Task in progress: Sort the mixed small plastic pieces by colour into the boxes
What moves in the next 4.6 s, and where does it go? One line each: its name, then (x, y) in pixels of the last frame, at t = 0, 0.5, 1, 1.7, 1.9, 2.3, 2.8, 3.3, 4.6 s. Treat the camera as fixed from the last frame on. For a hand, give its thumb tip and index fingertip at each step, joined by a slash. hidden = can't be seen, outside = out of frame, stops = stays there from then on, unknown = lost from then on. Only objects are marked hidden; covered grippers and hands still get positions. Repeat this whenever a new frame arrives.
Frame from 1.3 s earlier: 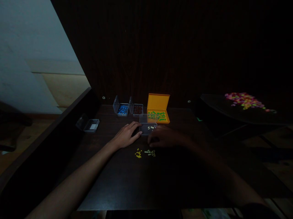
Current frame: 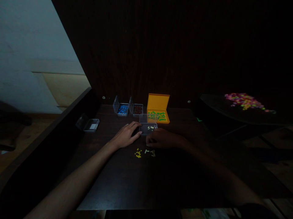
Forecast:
pinch of small white plastic pieces: (148, 144) (148, 144) (147, 144) (147, 144) (146, 144) (145, 130) stops
right hand: (150, 146)/(149, 147) (150, 146)/(147, 147) (152, 145)/(149, 143) (149, 145)/(148, 143) (148, 146)/(147, 145) (146, 132)/(146, 132) (146, 130)/(145, 129) (148, 129)/(142, 128) (148, 152)/(147, 151)

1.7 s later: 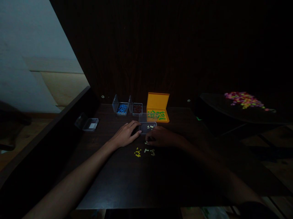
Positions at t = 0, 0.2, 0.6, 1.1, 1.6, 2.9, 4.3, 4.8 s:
pinch of small white plastic pieces: (146, 143) (146, 143) (145, 129) stops
right hand: (149, 144)/(148, 142) (148, 145)/(147, 144) (145, 132)/(145, 131) (146, 129)/(145, 128) (147, 128)/(142, 127) (147, 151)/(146, 151) (146, 148)/(146, 148) (148, 152)/(147, 148)

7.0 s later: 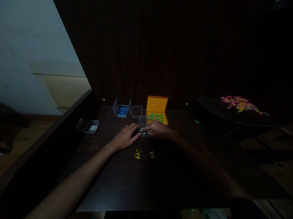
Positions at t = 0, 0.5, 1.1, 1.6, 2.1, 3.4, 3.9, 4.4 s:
right hand: (149, 131)/(142, 132) (149, 134)/(141, 134) (150, 137)/(147, 133) (151, 139)/(143, 132) (151, 139)/(141, 131) (156, 152)/(151, 155) (155, 151)/(151, 153) (155, 140)/(153, 141)

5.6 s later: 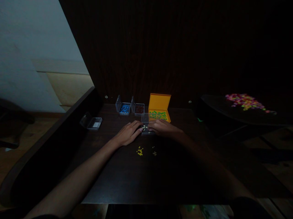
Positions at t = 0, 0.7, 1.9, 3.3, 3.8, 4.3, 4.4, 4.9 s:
right hand: (150, 130)/(150, 132) (154, 128)/(150, 131) (148, 128)/(147, 127) (150, 131)/(147, 133) (150, 127)/(146, 129) (155, 146)/(152, 146) (155, 148)/(151, 147) (154, 149)/(152, 150)

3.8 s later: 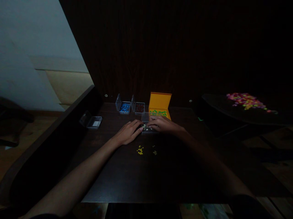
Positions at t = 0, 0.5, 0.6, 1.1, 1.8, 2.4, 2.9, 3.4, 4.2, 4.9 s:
right hand: (150, 127)/(147, 128) (155, 145)/(152, 145) (155, 147)/(151, 147) (155, 148)/(153, 149) (157, 142)/(154, 144) (156, 127)/(155, 128) (161, 128)/(158, 128) (159, 127)/(157, 128) (161, 131)/(157, 129) (157, 157)/(153, 150)

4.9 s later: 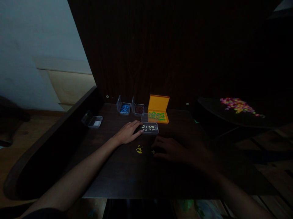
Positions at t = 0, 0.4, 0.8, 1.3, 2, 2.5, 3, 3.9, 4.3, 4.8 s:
small cluster of white plastic pieces: (153, 152) (154, 152) (153, 153) (154, 152) (154, 152) (154, 152) (155, 152) (154, 151) (153, 148) (151, 127)
right hand: (156, 156)/(151, 149) (155, 157)/(152, 154) (158, 159)/(152, 159) (159, 164)/(157, 164) (157, 162)/(153, 160) (161, 158)/(155, 156) (159, 156)/(157, 155) (156, 154)/(154, 153) (155, 150)/(154, 148) (152, 130)/(151, 130)

